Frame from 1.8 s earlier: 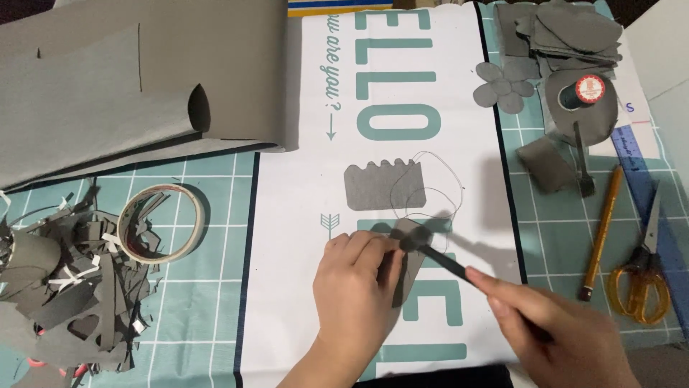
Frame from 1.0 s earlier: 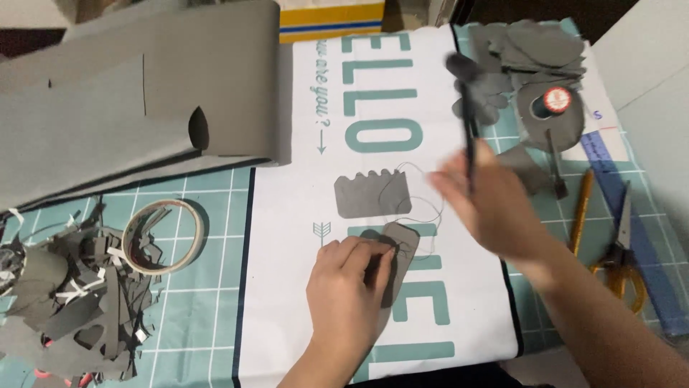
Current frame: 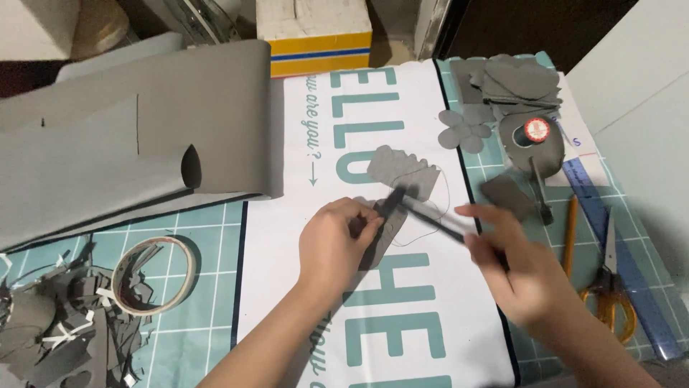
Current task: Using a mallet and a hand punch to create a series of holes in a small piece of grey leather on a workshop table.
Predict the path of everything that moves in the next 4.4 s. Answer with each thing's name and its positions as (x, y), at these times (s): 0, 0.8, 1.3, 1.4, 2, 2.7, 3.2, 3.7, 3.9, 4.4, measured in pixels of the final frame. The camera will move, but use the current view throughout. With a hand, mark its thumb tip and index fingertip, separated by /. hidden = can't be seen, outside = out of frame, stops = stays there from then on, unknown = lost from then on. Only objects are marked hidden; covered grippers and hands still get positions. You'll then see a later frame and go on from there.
black mallet: (436, 223) (421, 225) (426, 224) (424, 221) (426, 218) (402, 151) (409, 143) (423, 139) stops
stitched grey leather piece: (384, 232) (380, 234) (381, 234) (382, 230) (381, 228) (376, 235) (375, 224) stops
needle with dark thread: (384, 218) (380, 217) (381, 217) (381, 215) (380, 215) (379, 222) (379, 207) (384, 204) (385, 203) (381, 207)
left hand: (372, 222)/(372, 227) (372, 221)/(371, 228) (372, 223)/(371, 229) (372, 223)/(372, 228) (372, 222)/(370, 228) (372, 223)/(374, 229) (372, 256)/(368, 228) stops
right hand: (474, 245)/(463, 214) (456, 248)/(442, 227) (457, 255)/(440, 231) (460, 255)/(446, 229) (459, 254)/(448, 232) (378, 228)/(399, 209) (382, 209)/(410, 205) (386, 208)/(423, 194) stops

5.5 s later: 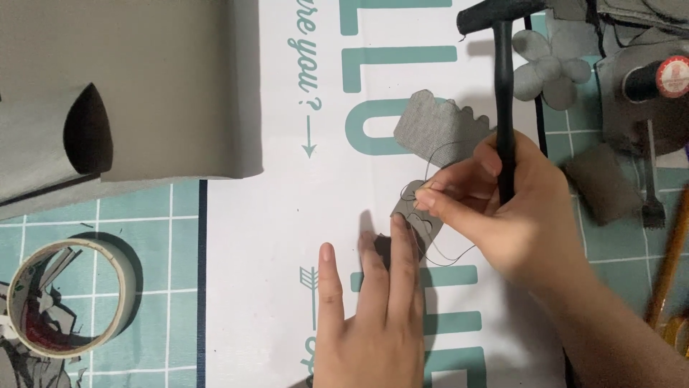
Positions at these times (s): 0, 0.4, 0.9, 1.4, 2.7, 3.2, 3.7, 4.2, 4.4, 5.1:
black mallet: (503, 86) (488, 96) (452, 135) (472, 147) (488, 284) (513, 276) (496, 277) (515, 278) (510, 283) (490, 272)
stitched grey leather piece: (412, 222) (412, 222) (416, 243) (427, 242) (418, 255) (422, 248) (422, 250) (424, 248) (424, 249) (421, 253)
needle with dark thread: (417, 195) (414, 200) (414, 216) (424, 226) (411, 225) (418, 232) stops
left hand: (413, 281)/(404, 228) (412, 286)/(408, 230) (412, 230)/(409, 224) (416, 234)/(410, 230) (408, 236)/(407, 237) stops
right hand: (426, 198)/(489, 181) (420, 202)/(458, 203) (420, 220)/(484, 224) (445, 262)/(502, 224) (555, 355)/(547, 311) (551, 346)/(545, 305) (555, 362)/(545, 315) (559, 355)/(553, 314) (556, 360)/(550, 317) (549, 347)/(543, 304)

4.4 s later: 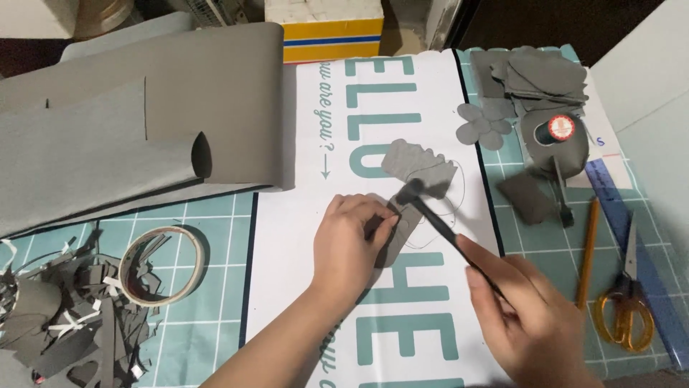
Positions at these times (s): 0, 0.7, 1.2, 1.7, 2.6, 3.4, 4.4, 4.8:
black mallet: (444, 228) (436, 229) (447, 229) (451, 227) (416, 140) (458, 133) (461, 127) (451, 129)
stitched grey leather piece: (401, 227) (399, 231) (400, 229) (402, 228) (396, 219) (394, 212) stops
needle with dark thread: (397, 214) (397, 216) (396, 216) (397, 217) (393, 208) (408, 200) (397, 193) (394, 201)
left hand: (393, 219)/(390, 219) (390, 220)/(390, 220) (390, 221)/(390, 222) (390, 220)/(390, 221) (376, 251)/(386, 225) (391, 247)/(388, 224) (396, 239)/(390, 219) (397, 238)/(391, 218)
right hand: (475, 273)/(466, 244) (475, 273)/(466, 243) (477, 272)/(471, 244) (470, 274)/(460, 241) (397, 209)/(427, 201) (413, 198)/(450, 186) (402, 199)/(444, 183) (397, 198)/(437, 183)

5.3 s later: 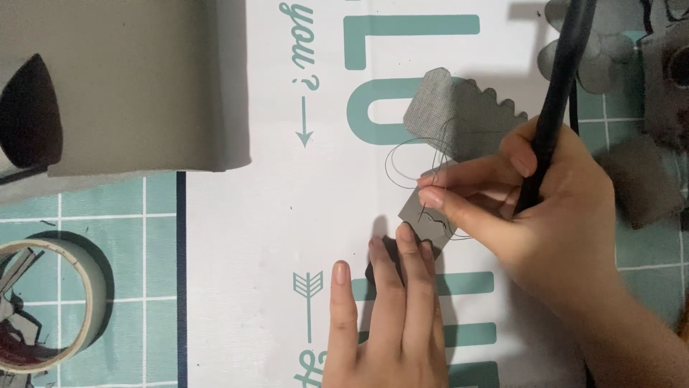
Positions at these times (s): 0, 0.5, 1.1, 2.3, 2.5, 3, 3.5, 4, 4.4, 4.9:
black mallet: (564, 70) (561, 74) (524, 102) (594, 190) (552, 261) (535, 292) (545, 300) (529, 302) (525, 303) (517, 304)
stitched grey leather piece: (425, 222) (424, 221) (430, 223) (452, 251) (454, 257) (444, 269) (446, 269) (445, 269) (442, 271) (438, 270)
needle with dark thread: (422, 204) (420, 203) (414, 211) (461, 248) (459, 252) (455, 254) (454, 258) (450, 261) stops
left hand: (430, 289)/(416, 235) (431, 289)/(417, 235) (414, 273)/(411, 242) (437, 246)/(435, 244) (439, 246)/(436, 244) (433, 249)/(433, 250) (431, 249)/(429, 251) (430, 252)/(427, 259) (426, 253)/(426, 257) (424, 249)/(418, 258)
right hand: (430, 198)/(511, 179) (427, 194)/(509, 182) (419, 212)/(497, 240) (576, 295)/(598, 270) (607, 336)/(581, 258) (594, 382)/(576, 322) (585, 382)/(567, 327) (587, 387)/(580, 331) outside/(577, 336) outside/(541, 331)

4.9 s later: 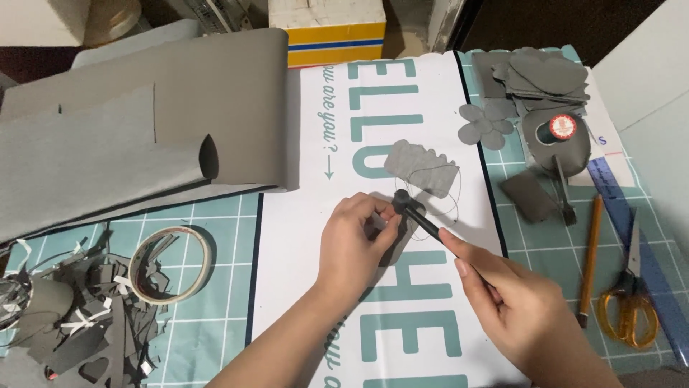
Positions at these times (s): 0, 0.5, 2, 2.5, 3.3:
black mallet: (432, 228) (453, 225) (460, 221) (436, 146) (441, 128)
stitched grey leather piece: (402, 231) (403, 227) (406, 224) (401, 223) (395, 213)
left hand: (394, 220)/(390, 224) (396, 221)/(396, 222) (394, 222)/(396, 221) (385, 243)/(385, 220) (397, 258)/(395, 223)
right hand: (468, 273)/(443, 239) (481, 269)/(466, 233) (477, 262)/(474, 225) (421, 224)/(438, 213) (407, 209)/(444, 193)

